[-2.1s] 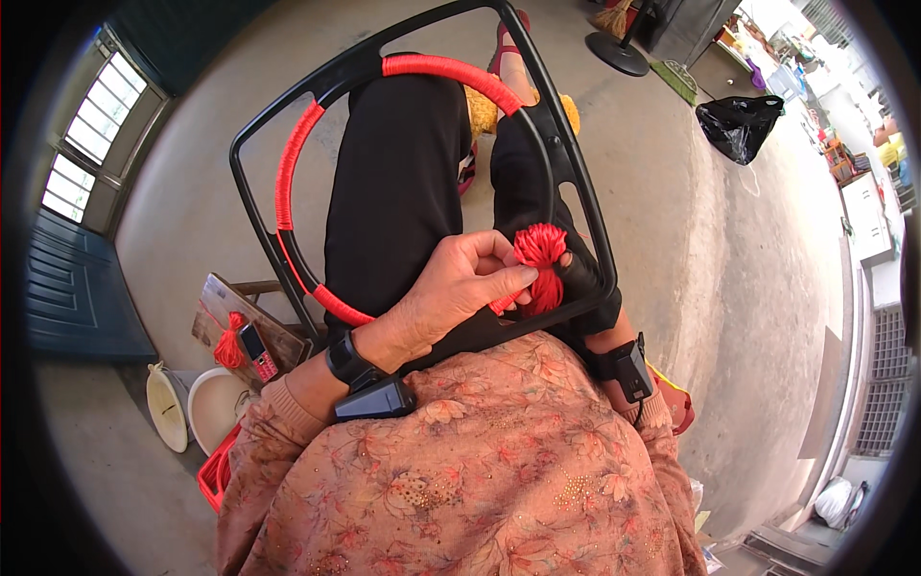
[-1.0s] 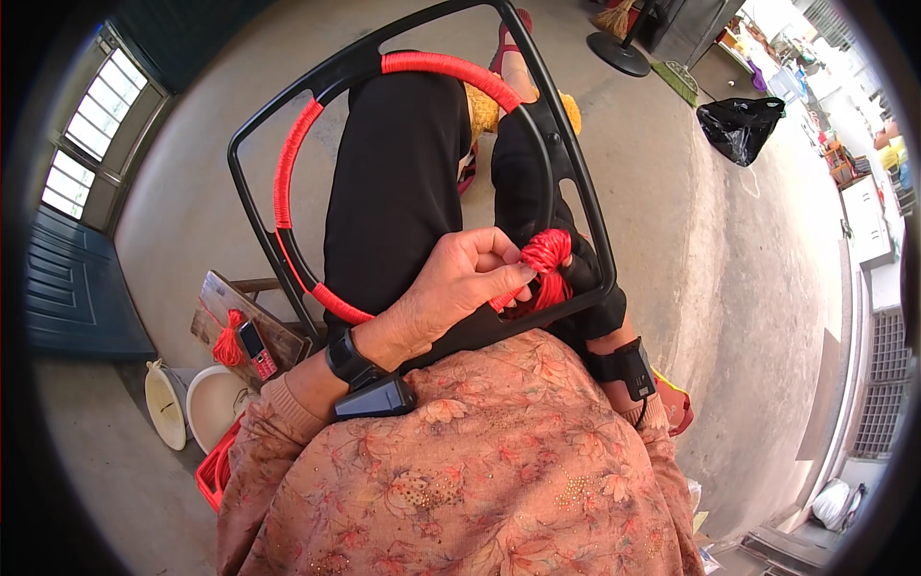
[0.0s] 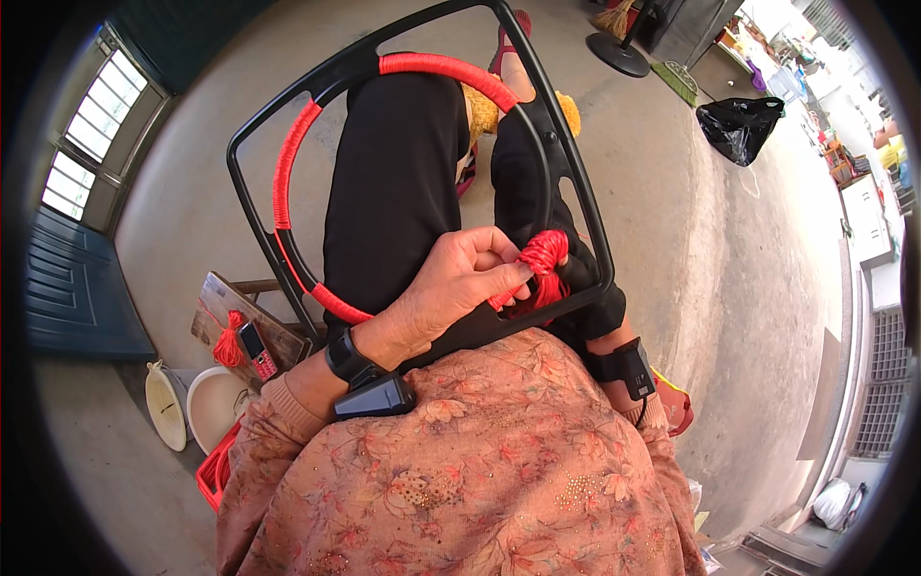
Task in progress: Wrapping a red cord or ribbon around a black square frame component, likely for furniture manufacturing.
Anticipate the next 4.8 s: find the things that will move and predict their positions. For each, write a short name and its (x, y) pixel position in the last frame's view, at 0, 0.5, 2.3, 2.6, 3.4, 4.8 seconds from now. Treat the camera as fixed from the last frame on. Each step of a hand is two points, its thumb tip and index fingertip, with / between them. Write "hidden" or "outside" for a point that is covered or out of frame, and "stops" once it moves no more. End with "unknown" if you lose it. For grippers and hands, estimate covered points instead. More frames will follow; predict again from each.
bundle of red cord: (545, 266) (545, 266) (551, 276) (573, 260) (532, 258) (526, 259)
left hand: (528, 267)/(523, 268) (528, 266)/(523, 267) (524, 259)/(523, 267) (524, 261)/(522, 270) (527, 256)/(533, 266) (506, 239)/(527, 257)
right hand: (563, 256)/(528, 242) (560, 252)/(528, 242) (568, 268)/(543, 246) (585, 257)/(563, 227) (560, 276)/(532, 220) (543, 246)/(507, 214)

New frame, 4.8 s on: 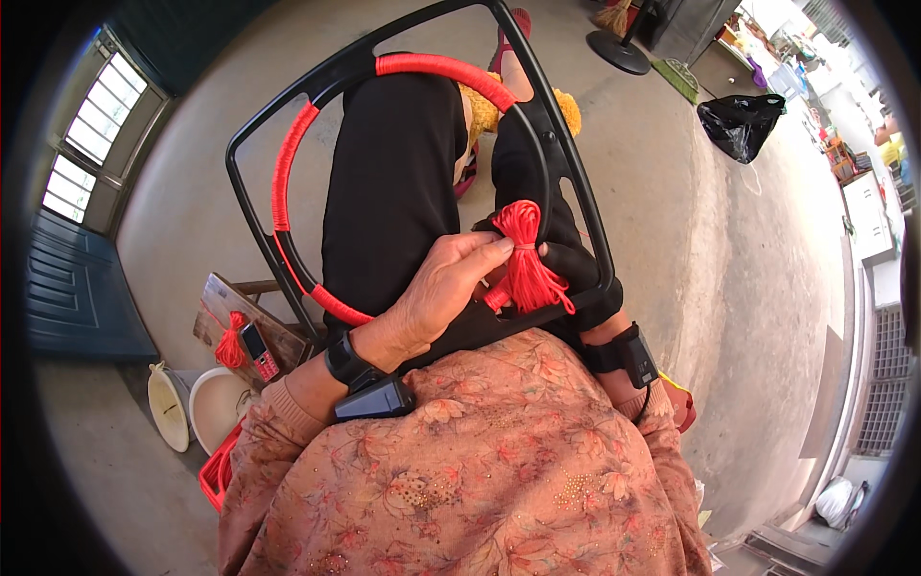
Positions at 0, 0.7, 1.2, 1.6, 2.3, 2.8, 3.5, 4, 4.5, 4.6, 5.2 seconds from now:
right hand: (544, 246)/(507, 214) (546, 246)/(506, 210) (538, 244)/(503, 220) (536, 238)/(500, 222) (536, 234)/(502, 225) (540, 233)/(507, 225) (542, 229)/(511, 223) (546, 239)/(516, 231) (545, 233)/(516, 227) (545, 231)/(516, 225) (542, 218)/(515, 211)

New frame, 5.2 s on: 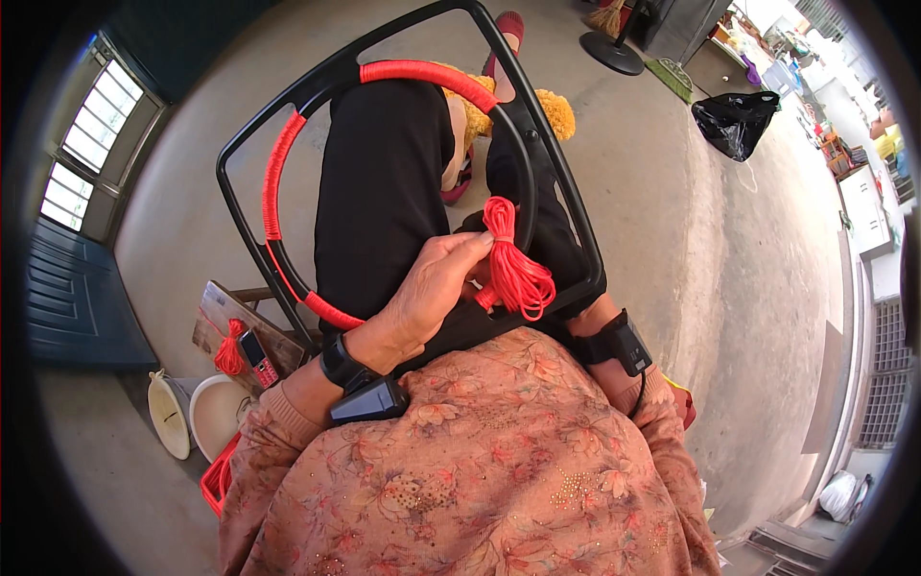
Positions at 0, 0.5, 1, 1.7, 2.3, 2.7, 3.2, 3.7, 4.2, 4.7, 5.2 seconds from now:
bundle of red cord: (511, 261) (517, 254) (620, 218) (630, 271) (545, 294) (515, 260) (590, 222) (626, 314) (675, 308) (560, 267) (518, 259)
left hand: (488, 234)/(513, 259) (496, 244)/(517, 261) (499, 246)/(520, 274) (520, 261)/(518, 275) (504, 267)/(504, 281) (517, 275)/(518, 281) (507, 259)/(527, 286) (518, 260)/(517, 278) (508, 254)/(509, 273) (516, 271)/(514, 284) (497, 244)/(517, 264)
right hand: (534, 222)/(507, 215) (538, 223)/(514, 216) (615, 215)/(600, 202) (640, 273)/(622, 255) (557, 301)/(551, 276) (531, 243)/(510, 200) (624, 215)/(602, 211) (657, 286)/(635, 279) (681, 293)/(671, 293) (562, 274)/(548, 241) (558, 212)/(524, 197)

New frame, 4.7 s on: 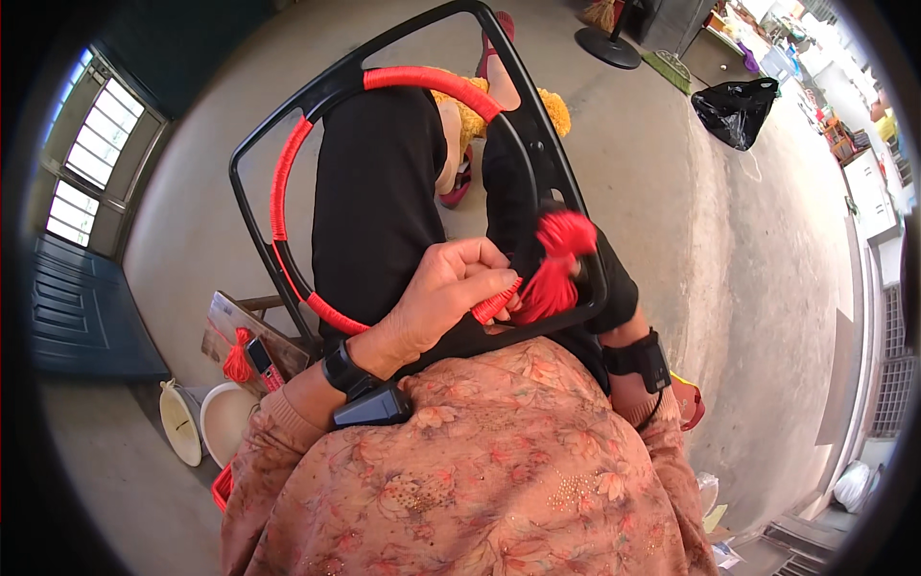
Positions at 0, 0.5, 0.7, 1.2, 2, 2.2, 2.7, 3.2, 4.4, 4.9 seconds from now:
black square frame with red-wrapped inner ring: (413, 197) (406, 199) (406, 200) (407, 198) (407, 202) (410, 202) (409, 202) (408, 200) (404, 207) (398, 214)
bundle of red cord: (557, 264) (513, 256) (578, 200) (676, 302) (526, 253) (529, 262) (590, 219) (662, 339) (561, 304) (563, 308)
left hand: (510, 268)/(509, 282) (492, 242)/(514, 262) (493, 243)/(517, 268) (511, 256)/(511, 274) (504, 258)/(513, 276) (503, 261)/(515, 281) (515, 273)/(526, 288) (510, 256)/(515, 274) (507, 272)/(501, 287) (495, 281)/(490, 293)
right hand: (559, 270)/(544, 237) (552, 208)/(517, 195) (614, 197)/(581, 182) (693, 283)/(674, 272) (541, 232)/(515, 222) (543, 228)/(518, 224) (610, 204)/(586, 209) (689, 294)/(671, 292) (533, 314)/(531, 289) (541, 312)/(536, 301)

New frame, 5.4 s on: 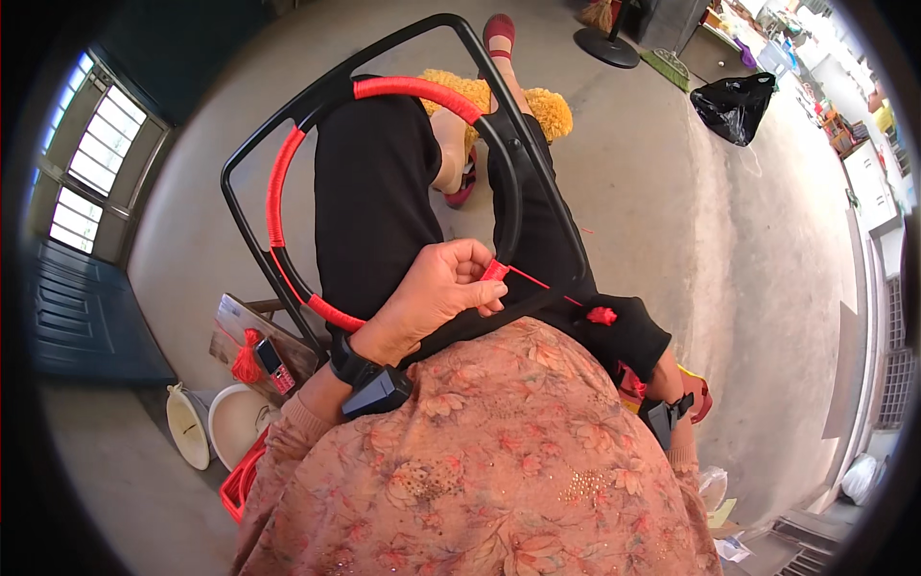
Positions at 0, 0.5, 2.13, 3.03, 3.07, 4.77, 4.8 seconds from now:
bundle of red cord: (606, 321) (636, 326) (590, 217) (550, 274) (547, 270) (553, 285) (553, 280)
left hand: (501, 276)/(499, 279) (493, 261)/(491, 272) (490, 241)/(518, 282) (501, 268)/(499, 280) stops
right hand: (582, 328)/(583, 312) (614, 303)/(609, 294) (631, 198)/(594, 187) (562, 276)/(546, 229) (558, 265)/(542, 212) (558, 289)/(548, 270) (558, 284)/(547, 261)

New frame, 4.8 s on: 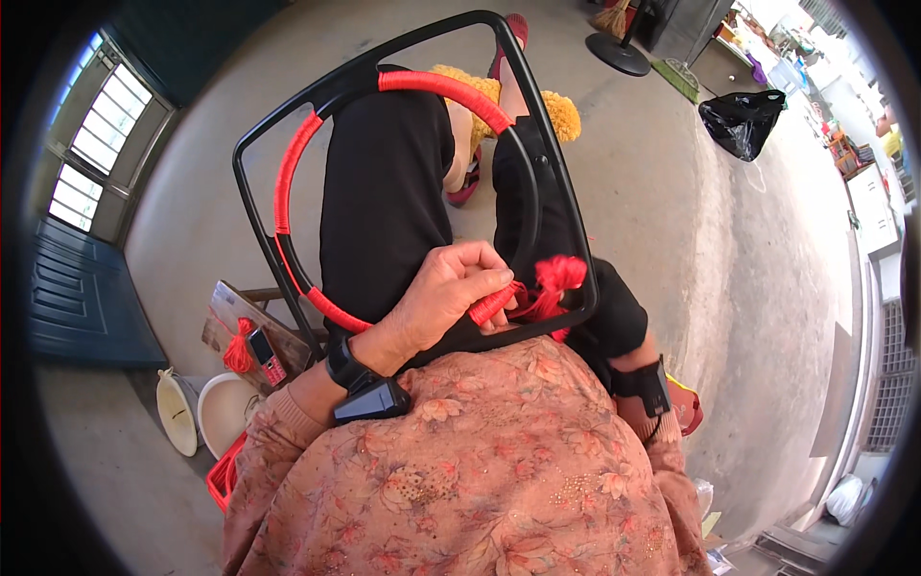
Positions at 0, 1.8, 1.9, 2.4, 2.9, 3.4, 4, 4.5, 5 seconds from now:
bundle of red cord: (555, 288) (589, 280) (557, 292) (526, 265) (628, 268) (647, 306) (559, 296) (525, 266) (623, 260)
left hand: (507, 271)/(504, 282) (512, 265)/(509, 278) (513, 270)/(509, 280) (505, 259)/(518, 273) (501, 244)/(521, 281) (513, 256)/(515, 260) (512, 263)/(510, 274) (503, 253)/(518, 267) (510, 253)/(522, 282)
right hand: (560, 292)/(550, 269) (604, 274)/(595, 254) (571, 296)/(560, 272) (544, 242)/(524, 220) (650, 241)/(625, 229) (667, 281)/(649, 271) (580, 292)/(567, 262) (551, 236)/(530, 215) (640, 234)/(614, 234)

